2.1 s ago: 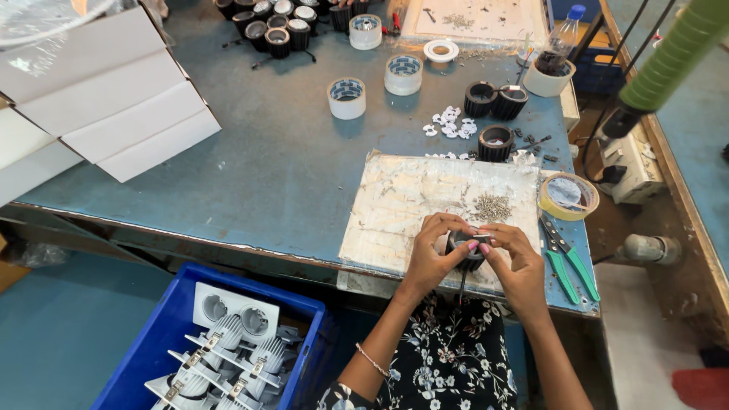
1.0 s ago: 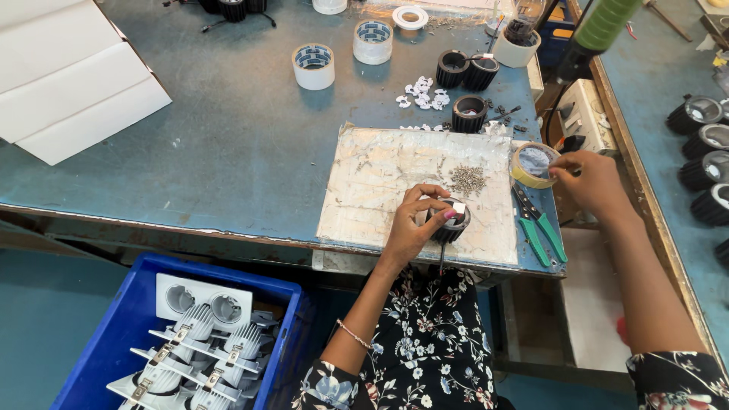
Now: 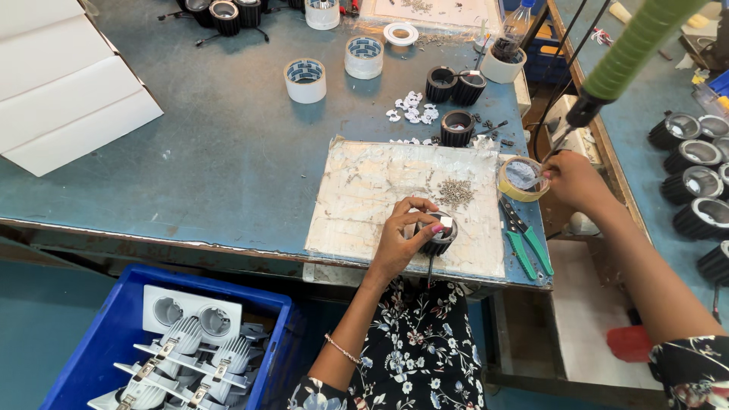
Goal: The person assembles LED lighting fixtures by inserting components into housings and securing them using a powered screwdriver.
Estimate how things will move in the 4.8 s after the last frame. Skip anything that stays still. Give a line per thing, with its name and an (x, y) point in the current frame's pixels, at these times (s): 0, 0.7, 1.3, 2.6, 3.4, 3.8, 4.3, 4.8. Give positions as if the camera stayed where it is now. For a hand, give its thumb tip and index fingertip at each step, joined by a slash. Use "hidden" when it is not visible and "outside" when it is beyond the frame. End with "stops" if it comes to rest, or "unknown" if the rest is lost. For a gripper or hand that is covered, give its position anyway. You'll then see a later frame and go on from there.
small paste applicator stick: (535, 180) (532, 184) (528, 180) (448, 234) (525, 197) (528, 181) (529, 183) (534, 183)
right hand: (547, 173)/(543, 171) (542, 182)/(537, 178) (544, 180)/(538, 179) (466, 255)/(460, 242) (536, 205)/(531, 197) (548, 180)/(540, 176) (541, 179)/(536, 176) (552, 180)/(547, 175)

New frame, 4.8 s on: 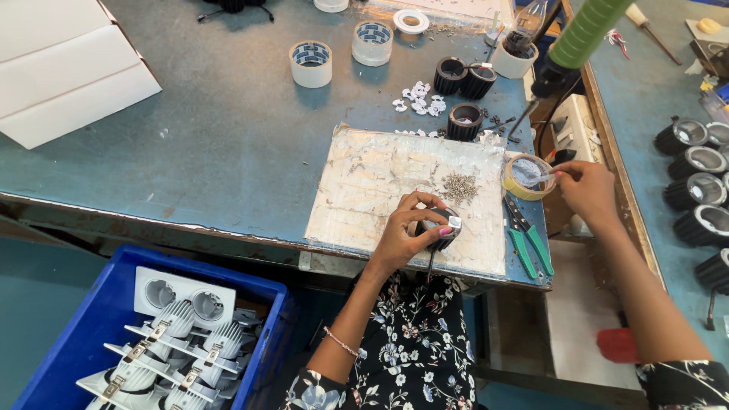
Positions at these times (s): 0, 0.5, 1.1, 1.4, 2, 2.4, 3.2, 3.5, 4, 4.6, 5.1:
small paste applicator stick: (541, 179) (534, 184) (497, 204) (472, 221) (467, 225) (472, 219) (464, 230) (512, 191) (521, 189) (530, 188) (530, 188)
right hand: (559, 175)/(554, 171) (548, 186)/(542, 183) (519, 213)/(512, 204) (489, 231)/(488, 219) (485, 240)/(482, 227) (485, 230)/(484, 220) (477, 247)/(477, 235) (526, 204)/(522, 200) (537, 184)/(543, 174) (485, 222)/(481, 215) (481, 225)/(475, 219)

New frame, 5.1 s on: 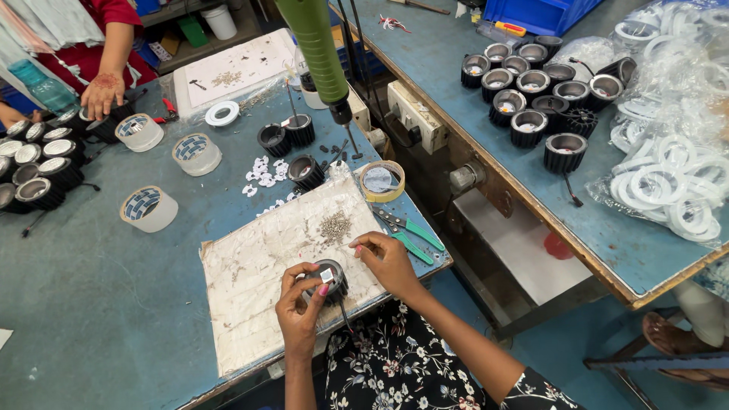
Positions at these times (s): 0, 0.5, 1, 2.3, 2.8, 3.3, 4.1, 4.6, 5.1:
black finned lamp housing: (327, 282) (327, 282) (325, 279) (328, 279) (331, 279) (330, 281) (331, 285) (333, 307) (329, 286)
square white LED chip: (327, 274) (324, 274) (325, 271) (328, 275) (330, 275) (329, 276) (332, 282) (334, 312) (331, 284)
left hand: (326, 287)/(326, 283) (325, 286)/(324, 282) (323, 283)/(323, 278) (326, 287)/(326, 284) (329, 287)/(328, 284) (329, 287)/(328, 284) (330, 289)/(329, 288) (331, 316)/(321, 303) (330, 295)/(327, 292)
right hand: (359, 249)/(353, 247) (462, 188)/(482, 168) (569, 103)/(593, 86) (562, 62)/(557, 79) (528, 69)/(526, 62) (532, 84)/(518, 89) (537, 20)/(533, 38) (536, 24)/(553, 23) (472, 40)/(484, 40)

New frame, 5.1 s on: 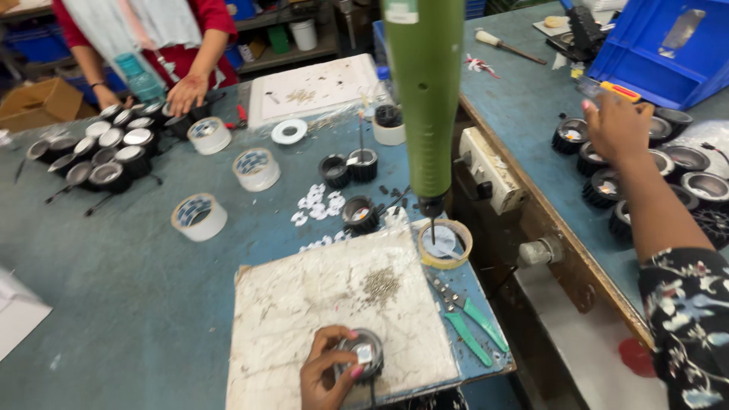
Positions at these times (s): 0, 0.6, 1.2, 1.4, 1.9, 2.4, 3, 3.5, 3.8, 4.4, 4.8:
black finned lamp housing: (361, 355) (362, 361) (359, 368) (360, 367) (360, 360) (358, 362) (359, 356) (363, 359) (365, 358) (364, 368) (363, 380)
square white LED chip: (364, 354) (373, 346) (368, 349) (368, 347) (367, 343) (365, 344) (365, 339) (364, 345) (369, 346) (365, 363) (371, 375)
left hand: (360, 367)/(358, 362) (369, 364)/(368, 358) (363, 366)/(365, 357) (362, 364)/(365, 354) (363, 359)/(365, 350) (361, 361)/(362, 353) (362, 355)/(362, 349) (363, 364)/(363, 356) (367, 366)/(367, 355) (368, 389)/(366, 376) (373, 397)/(369, 387)
right hand: (584, 111)/(598, 113) (411, 212)/(380, 203) (350, 176)/(352, 172) (347, 195)/(351, 202) (396, 326)/(385, 325) (480, 349)/(463, 352) (528, 341)/(510, 339) (391, 349)/(382, 323) (377, 379)/(373, 324) (370, 390)/(375, 336) (387, 398)/(373, 363)

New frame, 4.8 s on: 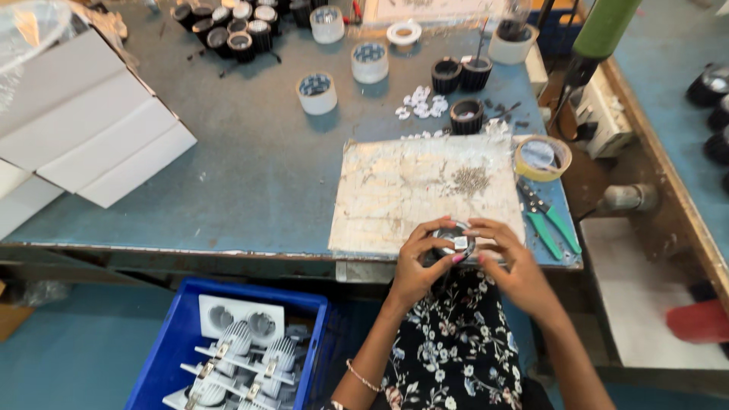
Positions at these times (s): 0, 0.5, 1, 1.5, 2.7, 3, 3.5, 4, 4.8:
black finned lamp housing: (453, 244) (455, 250) (458, 251) (442, 254) (450, 247) (451, 246) (449, 248) (457, 251) (478, 282)
square white LED chip: (460, 243) (460, 250) (461, 253) hidden (446, 247) (448, 248) (449, 250) (461, 258) (485, 276)
left hand: (458, 259)/(457, 251) (456, 258)/(451, 247) (470, 274)/(444, 242) (465, 278)/(449, 251) (454, 273)/(439, 254) (453, 273)/(440, 261) (455, 269)/(444, 243) (468, 276)/(456, 249) (484, 304)/(479, 271)
right hand: (473, 259)/(466, 232) (469, 250)/(471, 249) (468, 250)/(474, 249) (448, 259)/(452, 250) (464, 247)/(462, 246) (462, 246)/(466, 248) (473, 260)/(459, 251) (474, 269)/(465, 255) (476, 297)/(472, 276)

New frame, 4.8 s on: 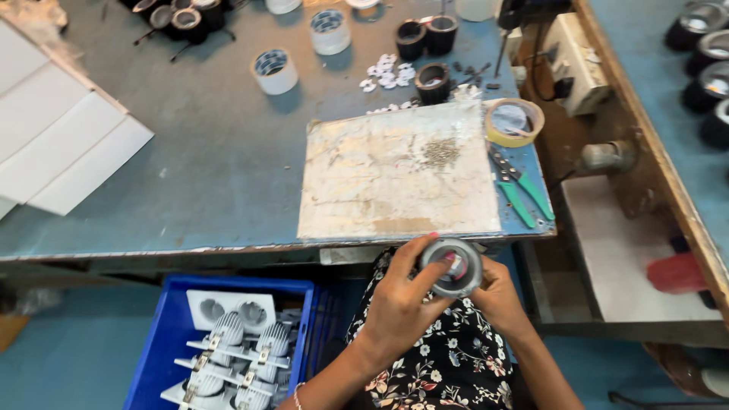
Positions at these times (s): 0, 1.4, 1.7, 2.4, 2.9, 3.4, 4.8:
black finned lamp housing: (451, 268) (421, 231) (421, 233) (421, 232) (420, 233) (420, 227) (419, 233)
square white LED chip: (453, 264) (419, 231) (420, 231) (418, 230) (417, 229) (419, 226) (419, 233)
left hand: (454, 293)/(446, 260) (429, 255)/(413, 230) (427, 255)/(412, 231) (423, 252)/(411, 231) (418, 252)/(411, 234) (423, 249)/(411, 222) (425, 261)/(411, 212)
right hand: (453, 280)/(448, 259) (447, 248)/(432, 230) (443, 242)/(431, 230) (443, 242)/(431, 231) (442, 244)/(429, 232) (443, 239)/(432, 228) (372, 91)/(369, 80)

